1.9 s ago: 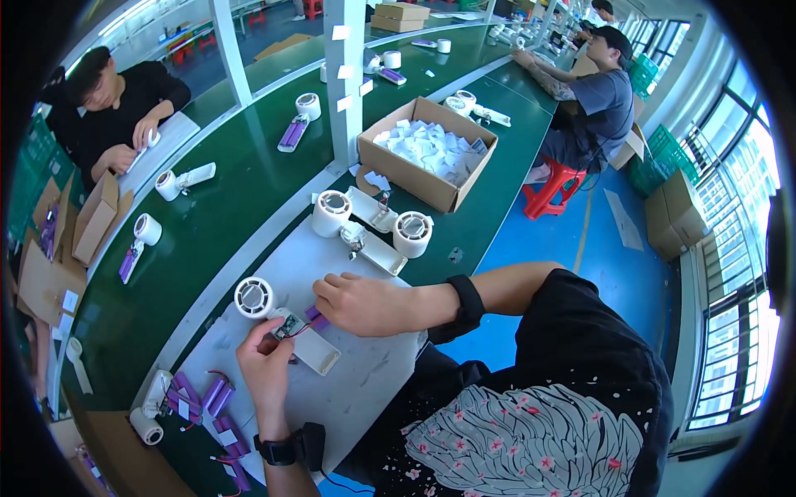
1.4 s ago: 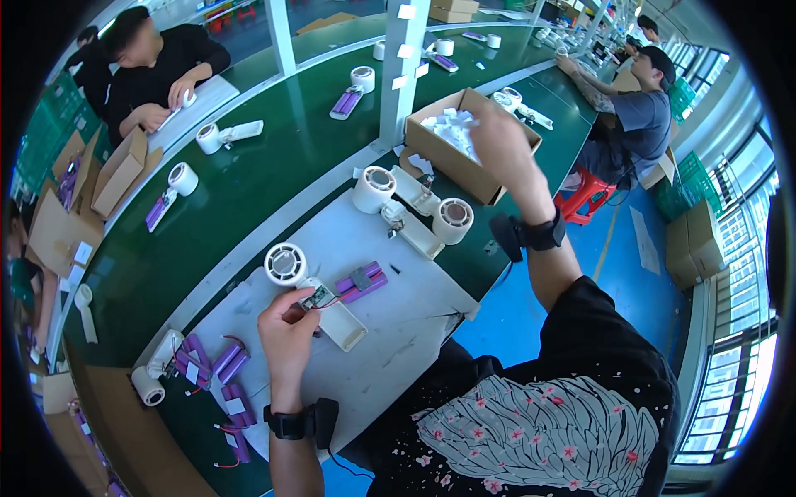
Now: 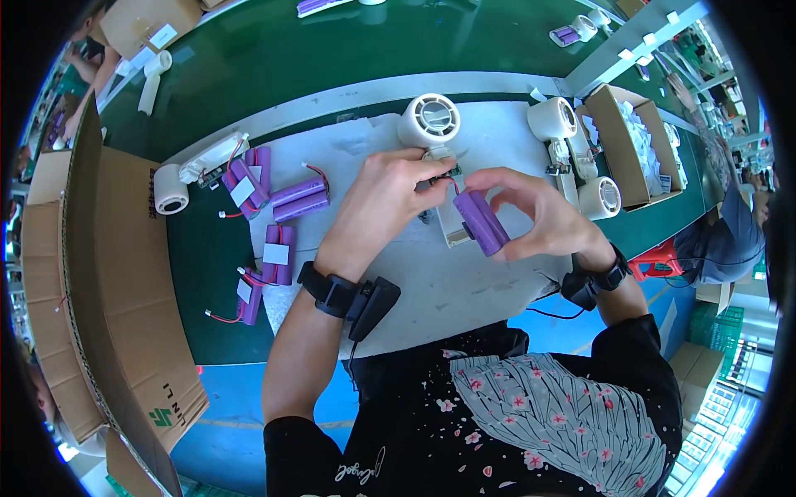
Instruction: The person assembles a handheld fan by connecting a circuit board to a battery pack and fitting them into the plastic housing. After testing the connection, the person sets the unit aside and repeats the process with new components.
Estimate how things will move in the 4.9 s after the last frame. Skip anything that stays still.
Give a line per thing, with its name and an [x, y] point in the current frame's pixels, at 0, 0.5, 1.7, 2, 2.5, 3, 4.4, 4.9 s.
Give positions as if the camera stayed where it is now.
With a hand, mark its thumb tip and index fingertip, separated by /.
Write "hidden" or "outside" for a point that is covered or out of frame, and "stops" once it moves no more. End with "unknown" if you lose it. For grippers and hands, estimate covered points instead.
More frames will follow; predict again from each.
white handheld fan housing: [439, 159] [441, 157] [443, 161] [444, 97] [468, 15] stops
purple battery pack: [480, 221] [463, 211] [458, 211] [454, 132] [474, 33] stops
small green circuit board: [445, 173] [451, 173] [441, 177] [443, 106] hidden hidden hidden hidden
white handheld fan housing: hidden hidden outside outside outside [519, 8] [447, 171] [442, 154]
purple battery pack: [300, 199] [300, 199] [300, 199] [300, 199] [300, 199] [300, 199] [473, 146] [475, 188]
left hand: [443, 185]/[451, 164] [439, 180]/[453, 162] [446, 208]/[449, 162] [441, 172]/[435, 127] [418, 168]/[418, 150] [443, 151]/[446, 142] [444, 216]/[437, 176] [433, 198]/[420, 164]
right hand: [499, 262]/[466, 187] [476, 246]/[458, 193] [468, 242]/[447, 189] [456, 163]/[448, 112] [502, 1]/outside [529, 12]/[540, 8] [459, 165]/[466, 147] [448, 180]/[464, 167]

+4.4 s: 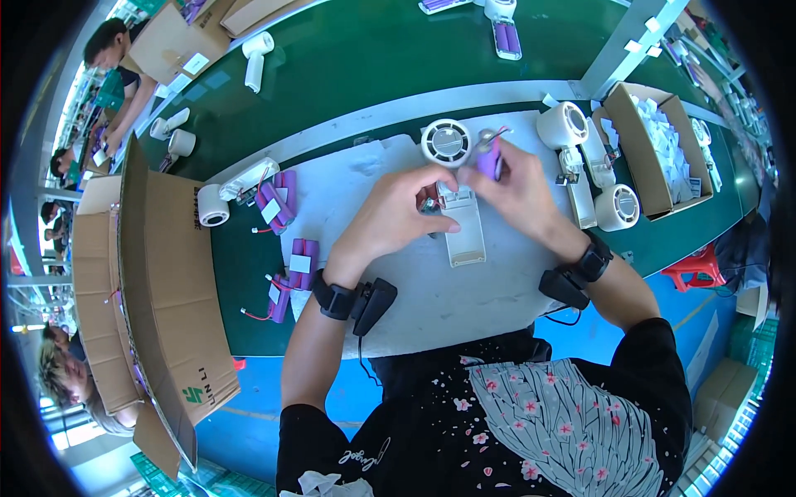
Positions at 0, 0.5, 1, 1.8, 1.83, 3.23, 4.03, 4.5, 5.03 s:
white handheld fan housing: [455, 186] [450, 171] stops
purple battery pack: [489, 158] [487, 200] [476, 208] [498, 203] [498, 203] [499, 187] stops
small green circuit board: [430, 201] [432, 195] [433, 176] [432, 188] [432, 188] hidden hidden hidden [432, 185]
left hand: [456, 229]/[450, 191] [443, 213]/[431, 180] [427, 201]/[438, 194] [443, 204]/[447, 193] [444, 204]/[448, 193] [445, 185]/[450, 181] [449, 184]/[454, 180] [449, 187]/[454, 184] [443, 197]/[450, 180]
right hand: [471, 179]/[479, 161] [460, 194]/[472, 182] [460, 205]/[465, 194] [471, 210]/[473, 202] [470, 212]/[471, 204] [468, 183]/[463, 176] [467, 176]/[464, 169] [465, 184]/[465, 175] [463, 191]/[460, 181]

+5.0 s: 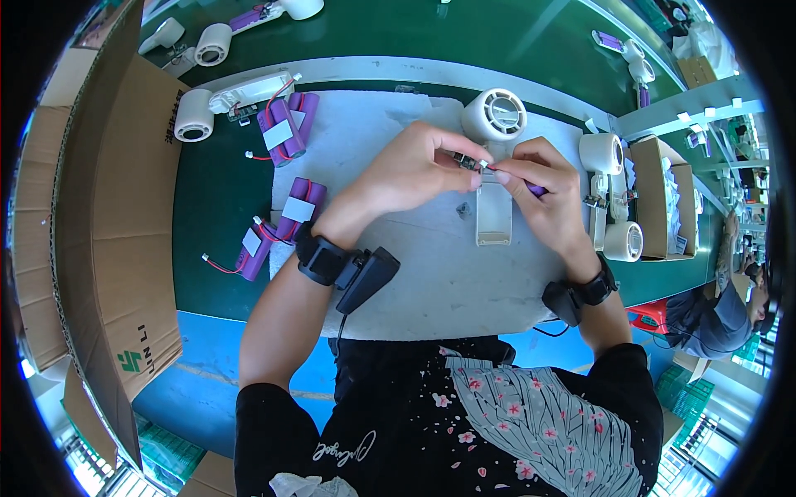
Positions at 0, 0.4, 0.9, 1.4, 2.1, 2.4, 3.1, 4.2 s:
left hand: [478, 178]/[487, 163] [472, 178]/[483, 143] [472, 176]/[484, 143] [474, 178]/[484, 144] stops

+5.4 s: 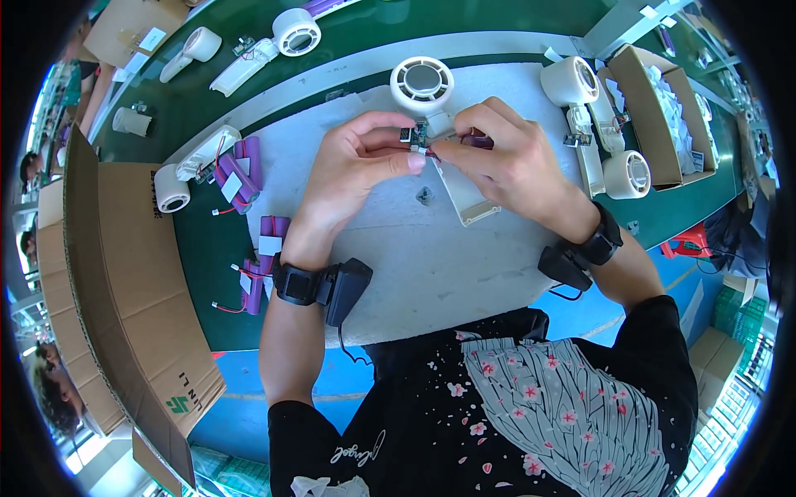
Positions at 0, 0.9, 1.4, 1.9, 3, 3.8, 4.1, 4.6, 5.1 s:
purple battery pack: [480, 143] [476, 144] [486, 155] [486, 170] [493, 168] [496, 163] [493, 169] [497, 173] [503, 180]
small green circuit board: [417, 137] [420, 143] [430, 138] [445, 138] [446, 137] [444, 142] [443, 142] [452, 145] [447, 149]
left hand: [418, 164]/[416, 124] [424, 164]/[418, 132] [422, 164]/[432, 117] [428, 158]/[432, 124] [431, 158]/[436, 134] [434, 156]/[441, 126] [428, 149]/[442, 127] [434, 153]/[456, 132] [441, 167]/[457, 138]
right hand: [460, 159]/[441, 149] [461, 160]/[443, 152] [449, 166]/[440, 146] [452, 159]/[446, 122] [459, 152]/[448, 128] [466, 146]/[457, 125] [464, 146]/[454, 124] [476, 148]/[478, 130] [520, 185]/[519, 174]

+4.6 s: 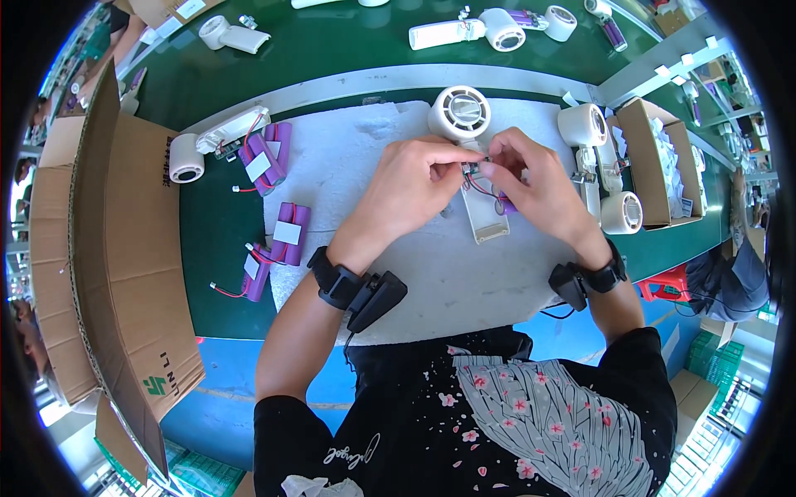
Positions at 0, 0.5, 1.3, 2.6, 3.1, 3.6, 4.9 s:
purple battery pack: [507, 199] [513, 206] [507, 204] [517, 196] [517, 196] [519, 199] [484, 212]
white handheld fan housing: [474, 31] [474, 31] [474, 31] [540, 46] [554, 91] [569, 93] [569, 93]
right hand: [492, 174]/[496, 158] [527, 212]/[528, 202] [522, 212]/[519, 203] [525, 46]/[516, 36] [542, 88]/[540, 75] [518, 223]/[497, 175] [491, 250]/[477, 188]

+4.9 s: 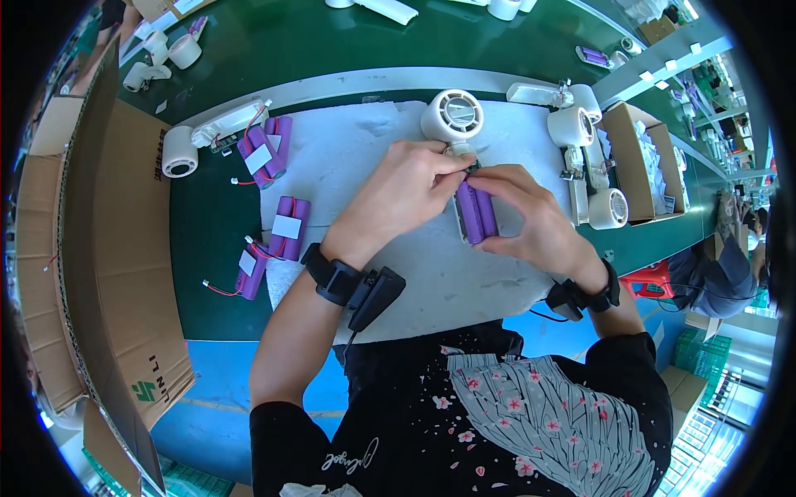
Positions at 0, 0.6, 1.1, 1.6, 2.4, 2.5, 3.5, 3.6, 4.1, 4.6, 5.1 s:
white handheld fan housing: [460, 154] [462, 154] [457, 157] [458, 158] [407, 8] stops
purple battery pack: [476, 211] [476, 207] [470, 206] [473, 211] [425, 24] stops
white handheld fan housing: [373, 5] [373, 5] [373, 5] [373, 5] [453, 35] [451, 45] [466, 155] stops
purple battery pack: [259, 157] [259, 157] [259, 157] [259, 157] [259, 157] [259, 157] [520, 155] [504, 143] [483, 185] [482, 189] [505, 177]
left hand: [457, 174]/[471, 158] [462, 189]/[468, 160] [463, 204]/[466, 166] [462, 200]/[468, 160] [426, 131]/[422, 104] [422, 131]/[417, 102] [493, 166]/[487, 136] [471, 165]/[458, 138] [439, 201]/[436, 178] [440, 197]/[454, 182] [436, 194]/[446, 189]
right hand: [486, 247]/[474, 186] [484, 239]/[490, 203] [476, 240]/[470, 177] [484, 238]/[463, 182] [481, 46]/[474, 32] [486, 62]/[473, 47] [472, 159]/[497, 117] [469, 160]/[488, 125] [459, 194]/[467, 172] [464, 197]/[469, 180] [475, 191]/[477, 168]

